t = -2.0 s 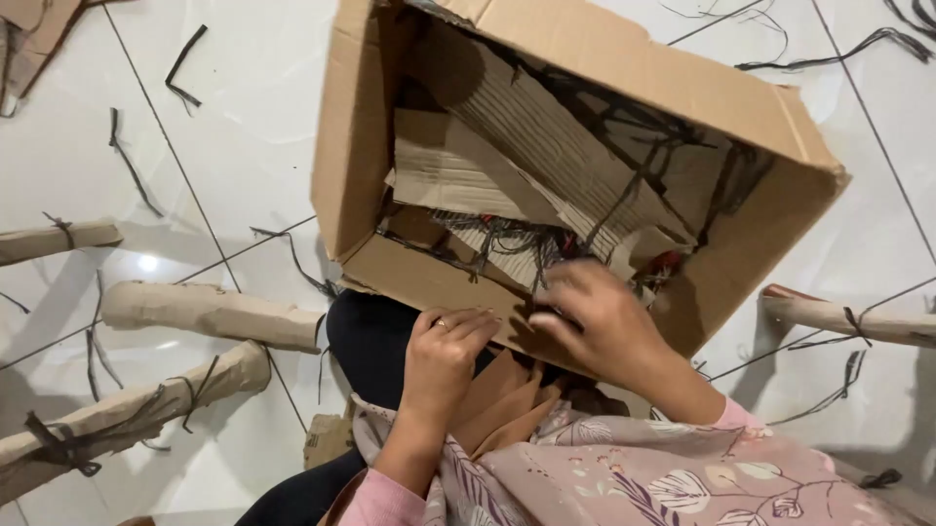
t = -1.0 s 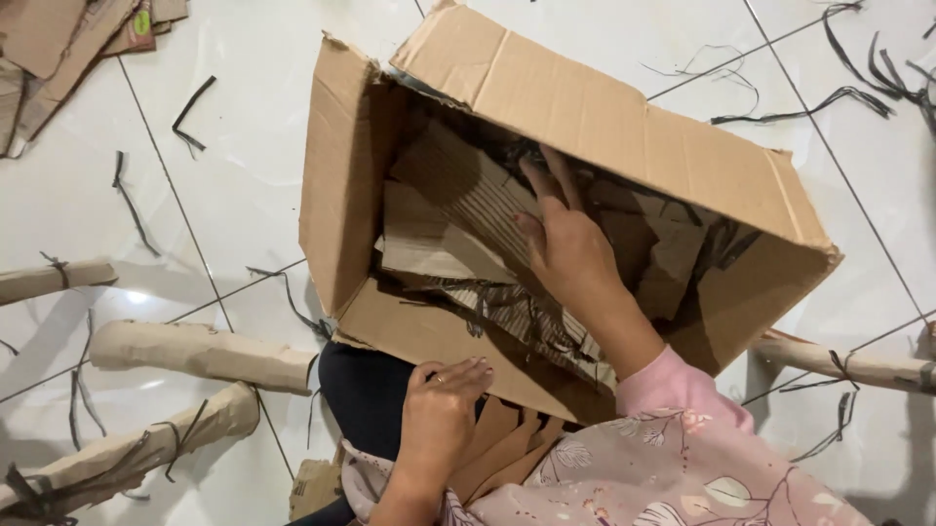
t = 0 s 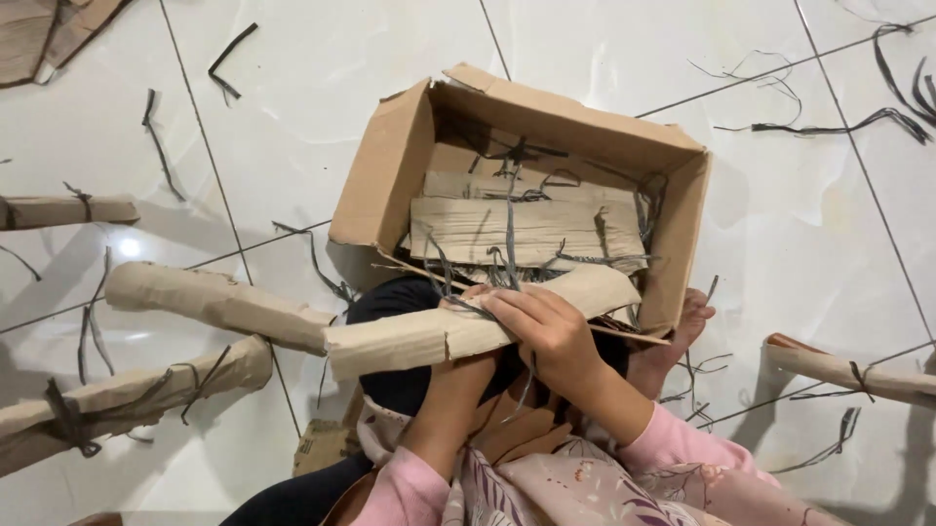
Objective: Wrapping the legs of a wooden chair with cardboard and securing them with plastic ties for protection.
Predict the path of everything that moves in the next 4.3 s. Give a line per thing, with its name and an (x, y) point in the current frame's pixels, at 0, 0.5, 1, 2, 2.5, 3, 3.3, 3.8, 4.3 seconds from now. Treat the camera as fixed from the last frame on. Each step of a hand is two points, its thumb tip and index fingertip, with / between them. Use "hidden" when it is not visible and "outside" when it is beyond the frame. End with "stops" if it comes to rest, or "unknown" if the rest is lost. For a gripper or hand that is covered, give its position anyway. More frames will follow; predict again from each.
curled corrugated cardboard strip: (483, 324) (351, 448) (213, 492) (248, 458) (230, 480) (223, 490) stops
black plastic tie: (510, 256) hidden outside outside outside outside stops
black plastic tie: (205, 384) (205, 384) (205, 384) (205, 384) (205, 384) (219, 394) (246, 381) (239, 398) (228, 400)
left hand: (481, 328)/(490, 338) (379, 412)/(355, 400) (265, 464)/(228, 449) (303, 428)/(307, 431) (252, 460)/(201, 454) (272, 426)/(263, 411) (212, 440)/(162, 429) (242, 420)/(254, 406) (281, 424)/(284, 431)
right hand: (511, 319)/(482, 300) (343, 488)/(317, 454) (269, 417)/(260, 423) (286, 371)/(278, 356) (308, 377)/(309, 374) (269, 320)/(268, 319) (269, 327)/(278, 328) (268, 348)/(268, 346) (312, 372)/(315, 373)

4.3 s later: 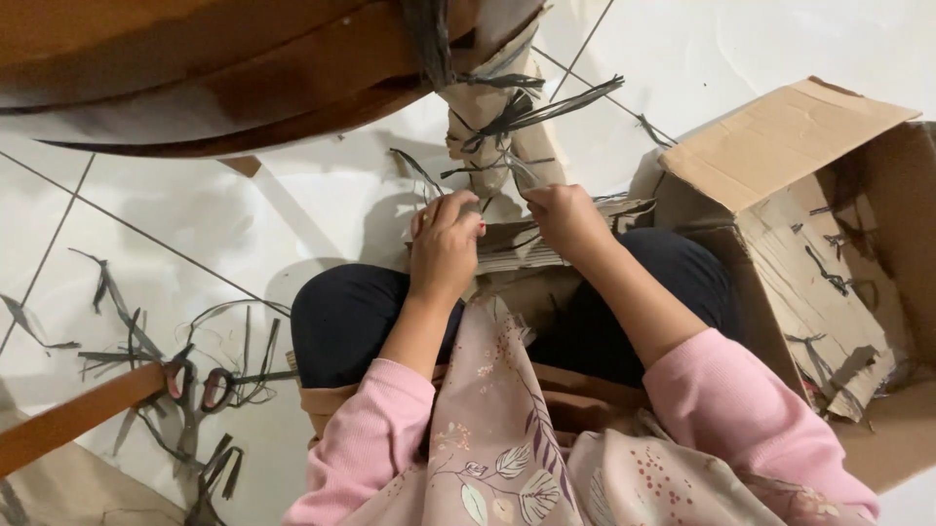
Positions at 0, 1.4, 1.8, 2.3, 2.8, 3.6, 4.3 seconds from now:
black plastic tie: (497, 168) (492, 171) (492, 175) (488, 174) (479, 179) (487, 185) (485, 176)
left hand: (485, 225)/(480, 232) (489, 188)/(467, 174) (480, 206)/(460, 176) (479, 210)/(487, 204) (441, 191)/(452, 202) (443, 189)/(458, 207) (426, 170)/(437, 190)
right hand: (531, 208)/(527, 211) (499, 203)/(497, 212) (508, 207)/(506, 208) (500, 210)/(497, 205) (497, 215)/(491, 213) (529, 210)/(524, 211) (523, 211)/(507, 211)

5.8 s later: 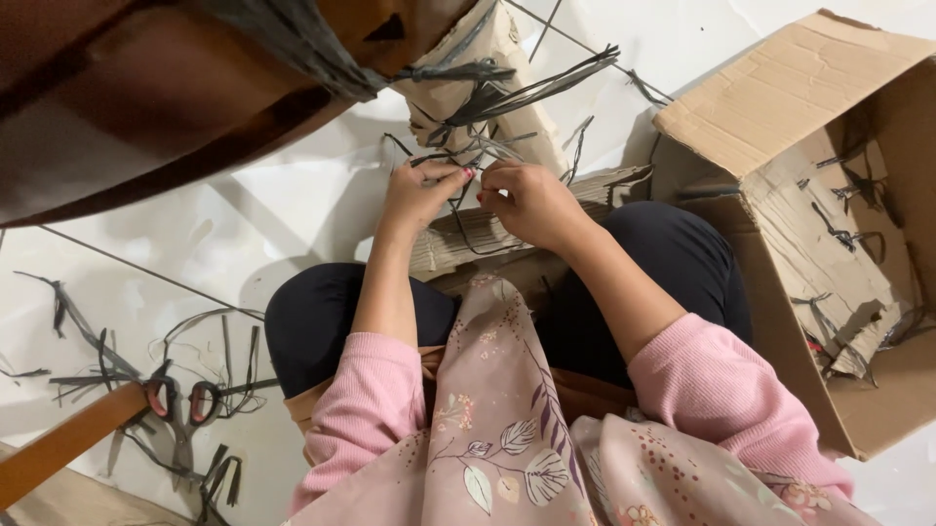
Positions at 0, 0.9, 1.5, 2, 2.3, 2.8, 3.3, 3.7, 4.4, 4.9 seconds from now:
black plastic tie: (475, 153) (481, 160) (493, 149) (491, 149) (493, 149) (492, 148) (494, 146) (495, 140) (493, 141) (489, 130)
left hand: (463, 173)/(463, 170) (483, 163)/(476, 168) (484, 170)/(482, 169) (489, 168)/(478, 169) (486, 171)/(478, 175) (487, 172)/(480, 177) (488, 173)/(480, 174) (479, 170)/(484, 175) (481, 170)/(486, 163) (458, 166)/(457, 159)
right hand: (483, 197)/(490, 204) (487, 199)/(488, 204) (497, 177)/(501, 175) (488, 186)/(499, 180) (493, 175)/(495, 167) (501, 162)/(495, 156) (492, 163)/(498, 164) (503, 161)/(524, 127) (492, 168)/(507, 139) (516, 151)/(526, 134)

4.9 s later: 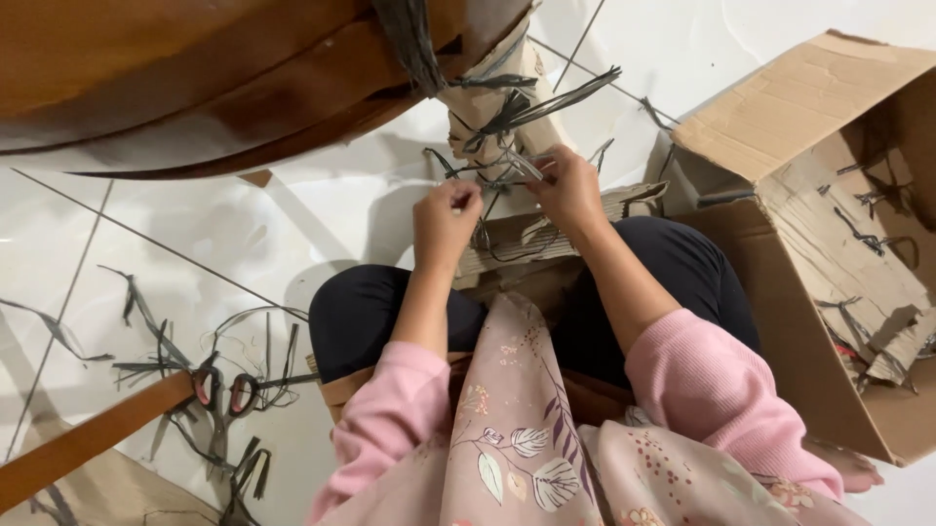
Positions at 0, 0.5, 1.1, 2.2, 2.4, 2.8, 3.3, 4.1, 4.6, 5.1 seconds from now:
curled corrugated cardboard strip: (534, 238) (534, 238) (534, 238) (445, 155) (436, 93) (455, 45) (729, 61) (517, 213) (595, 221) (627, 181)
black plastic tie: (600, 164) (600, 164) (600, 164) (495, 150) (462, 151) (387, 144) (590, 189) (603, 250) hidden hidden
dark wooden chair with cardboard padding: (241, 73) (241, 73) (241, 73) (241, 73) (241, 73) (241, 73) outside outside outside outside
left hand: (474, 197)/(474, 191) (453, 367)/(442, 377) (485, 258)/(471, 282) (542, 267)/(521, 281) (543, 261)/(529, 264) (530, 269)/(514, 271) (535, 243)/(517, 251) (492, 247)/(479, 237) (266, 153)/(297, 89) (260, 100)/(290, 85)
right hand: (528, 184)/(538, 170) (551, 218)/(555, 223) (555, 169)/(585, 118) (506, 162)/(504, 159) (416, 136)/(416, 115) (379, 100)/(366, 112) (607, 67)/(585, 65) (551, 217)/(535, 223) (545, 164)/(528, 188) (589, 52)/(579, 63)

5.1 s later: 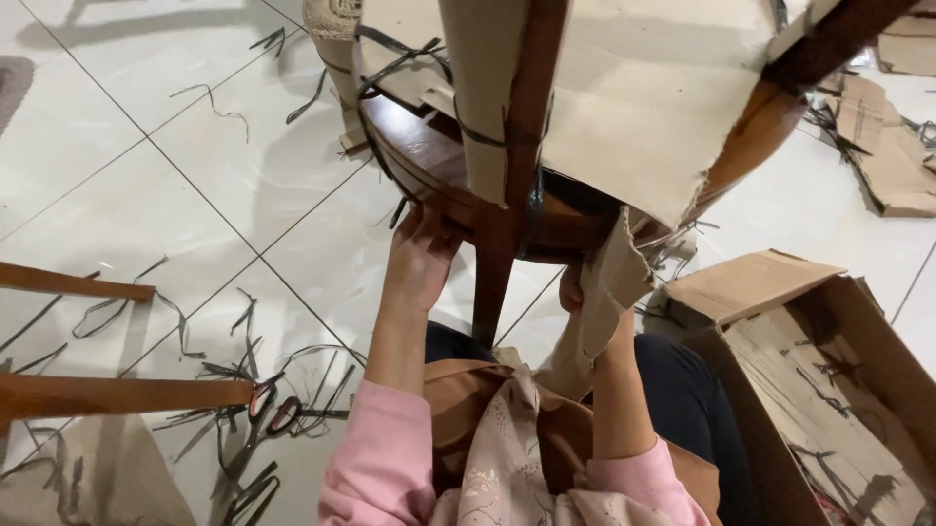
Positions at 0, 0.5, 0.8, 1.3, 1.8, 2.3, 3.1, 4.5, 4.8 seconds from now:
curled corrugated cardboard strip: (611, 292) (612, 262) (637, 240) (527, 296) (544, 307) (537, 272) (530, 273) (535, 276) (542, 275)
black plastic tie: hidden hidden hidden (605, 267) (584, 250) (619, 235) (571, 245) (495, 261) (542, 231)
dark wooden chair with cardboard padding: (563, 124) (529, 96) (517, 86) (531, 83) stops
left hand: (432, 202)/(446, 200) (475, 211)/(454, 184) (507, 206)/(476, 184) (513, 279)/(482, 238) (533, 286)/(524, 275) (531, 248)/(523, 248) (535, 252)/(513, 250) (529, 251)/(532, 255) (555, 251)/(538, 247)
right hand: (593, 226)/(588, 231) (619, 188)/(620, 188) (634, 147)/(643, 159) (574, 247)/(555, 268) (561, 252)/(555, 261) (617, 242)/(607, 233) (561, 241)/(562, 218) (518, 236)/(559, 217) (566, 237)/(571, 237)

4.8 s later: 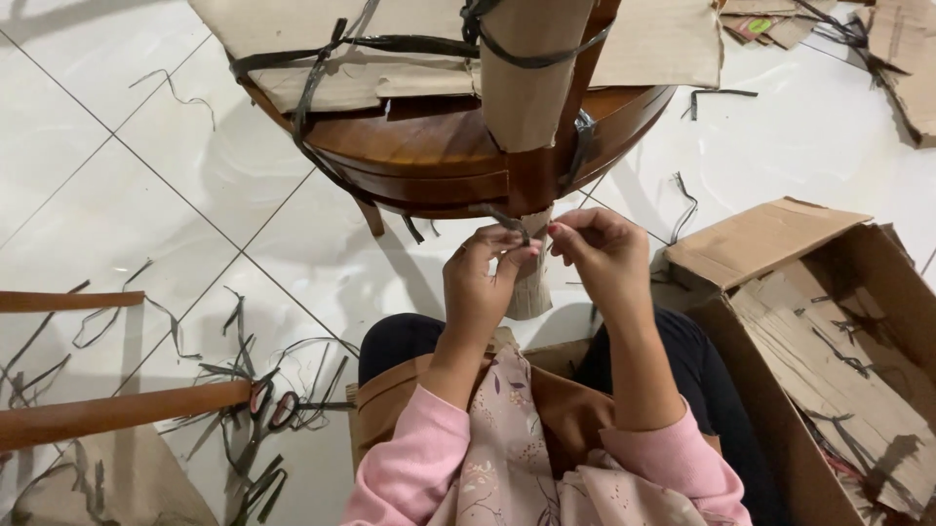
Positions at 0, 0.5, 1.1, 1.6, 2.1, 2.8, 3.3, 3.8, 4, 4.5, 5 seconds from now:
black plastic tie: (519, 228) (553, 251) (524, 283) (526, 265) (521, 288) (514, 261) (524, 256) (516, 243) (511, 242) (518, 263) (520, 252)
left hand: (537, 248)/(518, 245) (536, 257)/(539, 241) (516, 262)/(540, 252) (521, 280)/(542, 284) (501, 273)/(507, 284) (433, 250)/(445, 260) (431, 242)/(428, 255) (517, 260)/(511, 252) (502, 252)/(509, 263) (514, 283)/(526, 255) (520, 256)/(516, 255)
right hand: (550, 228)/(555, 227) (542, 299)/(520, 297) (551, 276)/(551, 268) (535, 269)/(520, 247) (523, 297)/(540, 237) (561, 254)/(549, 272) (615, 220)/(602, 263) (575, 248)/(575, 290) (556, 261)/(553, 298) (495, 312)/(481, 317) (533, 258)/(525, 258)

